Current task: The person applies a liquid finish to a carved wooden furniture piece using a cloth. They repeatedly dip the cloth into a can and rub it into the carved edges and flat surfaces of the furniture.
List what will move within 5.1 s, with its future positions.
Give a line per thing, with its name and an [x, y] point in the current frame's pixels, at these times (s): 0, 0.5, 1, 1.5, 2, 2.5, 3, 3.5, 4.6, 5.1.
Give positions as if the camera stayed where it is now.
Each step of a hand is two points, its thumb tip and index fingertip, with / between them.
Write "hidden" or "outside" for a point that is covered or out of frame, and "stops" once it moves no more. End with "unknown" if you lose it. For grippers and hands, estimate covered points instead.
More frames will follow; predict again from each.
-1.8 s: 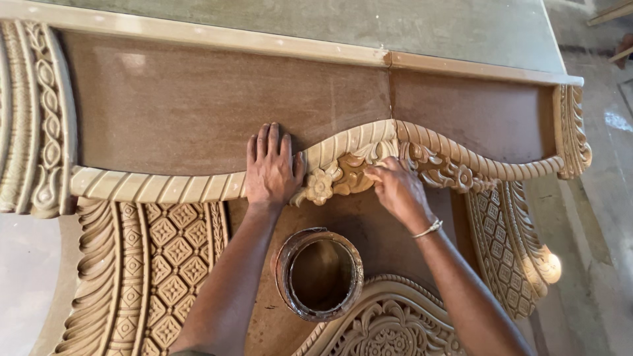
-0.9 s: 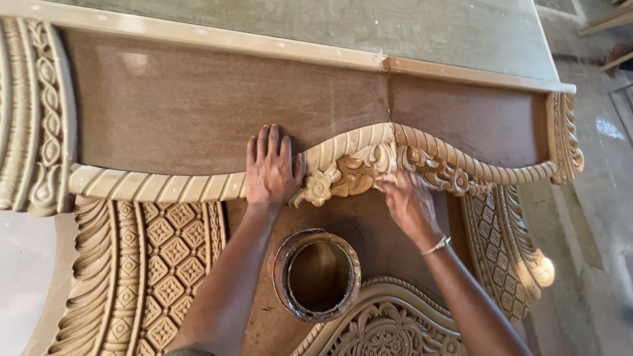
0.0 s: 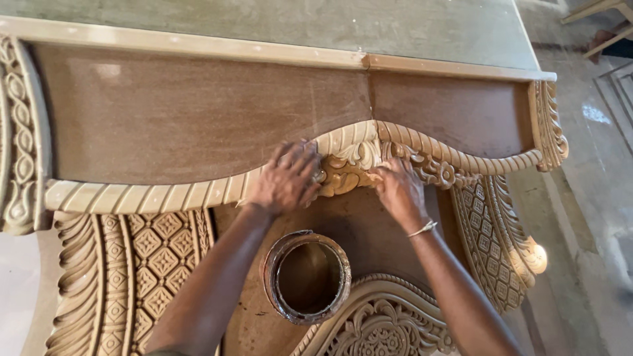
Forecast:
stain-soaked tan cloth: [377, 173] [382, 173] [388, 173] [387, 147] [382, 146] [381, 134] [377, 132] [382, 129] [381, 144] [367, 147]
left hand: [318, 184]/[316, 154] [334, 182]/[326, 149] [332, 182]/[325, 150] [334, 180]/[325, 148] [333, 181]/[324, 150] stops
right hand: [377, 182]/[373, 173] [382, 188]/[373, 176] [396, 184]/[386, 175] [390, 158]/[381, 153] [385, 159]/[375, 148] [383, 143]/[376, 141] [381, 147]/[376, 144] [391, 134]/[381, 133] [389, 158]/[377, 147] [372, 154]/[363, 149]

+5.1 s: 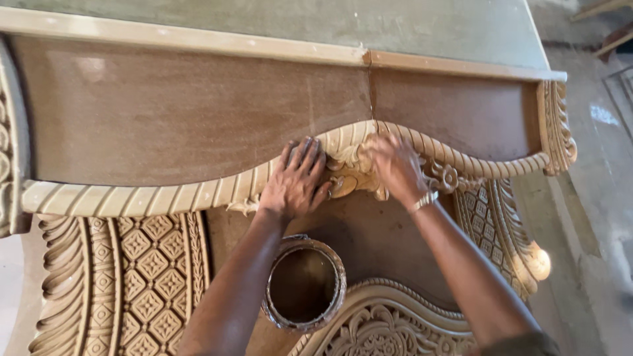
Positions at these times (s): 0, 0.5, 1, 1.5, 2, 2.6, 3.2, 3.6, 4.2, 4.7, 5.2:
stain-soaked tan cloth: [368, 151] [366, 146] [365, 151] [370, 168] [349, 238] [327, 292] [362, 301] [379, 238] [373, 169] [358, 172] [360, 166]
left hand: [328, 183]/[319, 150] [330, 184]/[321, 151] [329, 184]/[320, 150] [329, 185]/[321, 152] [327, 186]/[319, 154] [327, 184]/[320, 154] [322, 189]/[319, 161] [313, 190]/[306, 158] stops
right hand: [373, 158]/[363, 154] [371, 155]/[364, 150] [371, 156]/[362, 152] [380, 183]/[367, 167] [346, 249]/[343, 221] [333, 287]/[318, 277] [357, 288]/[356, 272] [385, 226]/[379, 221] [371, 161]/[379, 154] [351, 170]/[357, 164] [356, 166]/[360, 161]

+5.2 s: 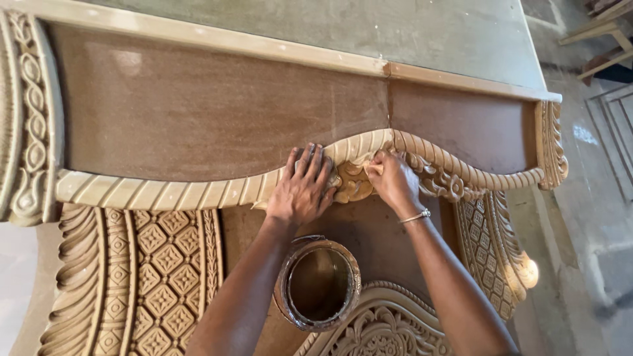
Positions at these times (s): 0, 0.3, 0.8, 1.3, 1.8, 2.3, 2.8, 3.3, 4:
stain-soaked tan cloth: [374, 168] [386, 157] [380, 155] [367, 154] [371, 161] [372, 156] [376, 166] [365, 177] [320, 279]
right hand: [370, 168]/[373, 163] [382, 156]/[385, 150] [379, 152]/[381, 150] [364, 164]/[359, 159] [377, 163]/[369, 159] [376, 166]/[366, 159] [373, 179]/[378, 152] [373, 187]/[376, 174] [322, 285]/[319, 280]

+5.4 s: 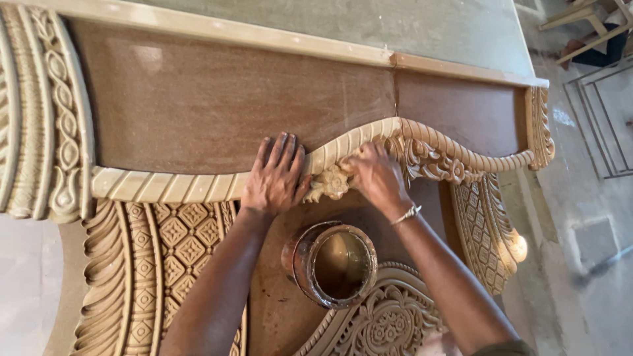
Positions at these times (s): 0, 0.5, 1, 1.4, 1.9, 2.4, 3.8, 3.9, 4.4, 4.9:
stain-soaked tan cloth: [347, 164] [353, 174] [332, 179] [336, 169] [327, 177] [335, 172] [331, 174] [328, 176] [333, 184] [347, 191]
right hand: [352, 170]/[344, 164] [358, 182]/[349, 172] [342, 192]/[330, 179] [347, 173]/[336, 164] [343, 183]/[332, 178] [348, 178]/[333, 172] [343, 176]/[329, 169] [335, 182]/[323, 177] [341, 193]/[329, 178] [357, 202]/[342, 189]

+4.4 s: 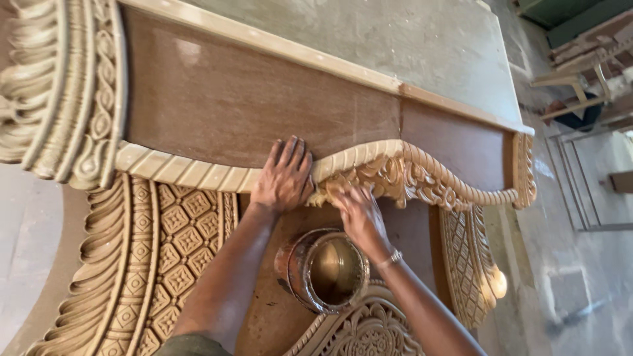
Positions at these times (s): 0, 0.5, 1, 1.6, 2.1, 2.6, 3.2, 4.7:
stain-soaked tan cloth: [336, 193] [348, 201] [362, 195] [342, 265] [362, 290] [384, 280] [315, 194] [314, 195]
left hand: [311, 179]/[307, 151] [310, 180]/[307, 151] [310, 180]/[305, 152] [309, 180]/[305, 152] [310, 182]/[307, 151] [290, 180]/[286, 150] [287, 184]/[285, 154] [284, 185]/[286, 154]
right hand: [343, 203]/[334, 187] [356, 213]/[344, 199] [366, 215]/[355, 194] [339, 273]/[335, 262] [368, 283]/[356, 274] [389, 275]/[388, 262] [316, 200]/[311, 189] [317, 204]/[314, 193]

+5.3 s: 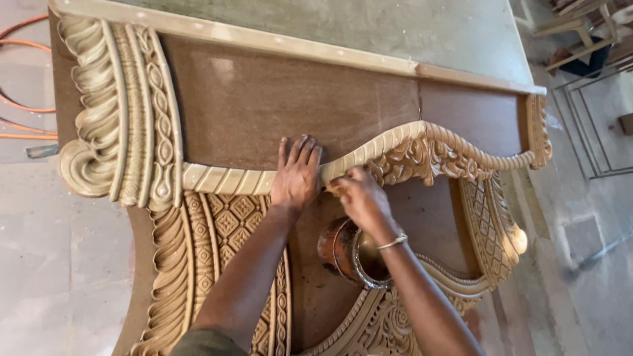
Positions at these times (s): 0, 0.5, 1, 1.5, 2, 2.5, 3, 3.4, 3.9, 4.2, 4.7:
stain-soaked tan cloth: [336, 186] [329, 187] [348, 177] [342, 176] [339, 186] [352, 188] [374, 187] [370, 183] [372, 185] [375, 181] [358, 193]
left hand: [312, 165]/[316, 142] [313, 166]/[312, 141] [310, 164]/[309, 143] [311, 166]/[311, 143] [315, 172]/[318, 150] [318, 176]/[318, 151] [322, 178]/[318, 150] [323, 177]/[319, 148] [325, 175]/[318, 148] stops
right hand: [341, 193]/[334, 182] [334, 191]/[329, 186] [347, 184]/[345, 172] [349, 178]/[341, 175] [342, 191]/[343, 180] [353, 185]/[361, 181] [371, 183]/[378, 178] [370, 178]/[379, 177] [371, 181]/[376, 176] [371, 179]/[379, 171] [353, 190]/[364, 183]

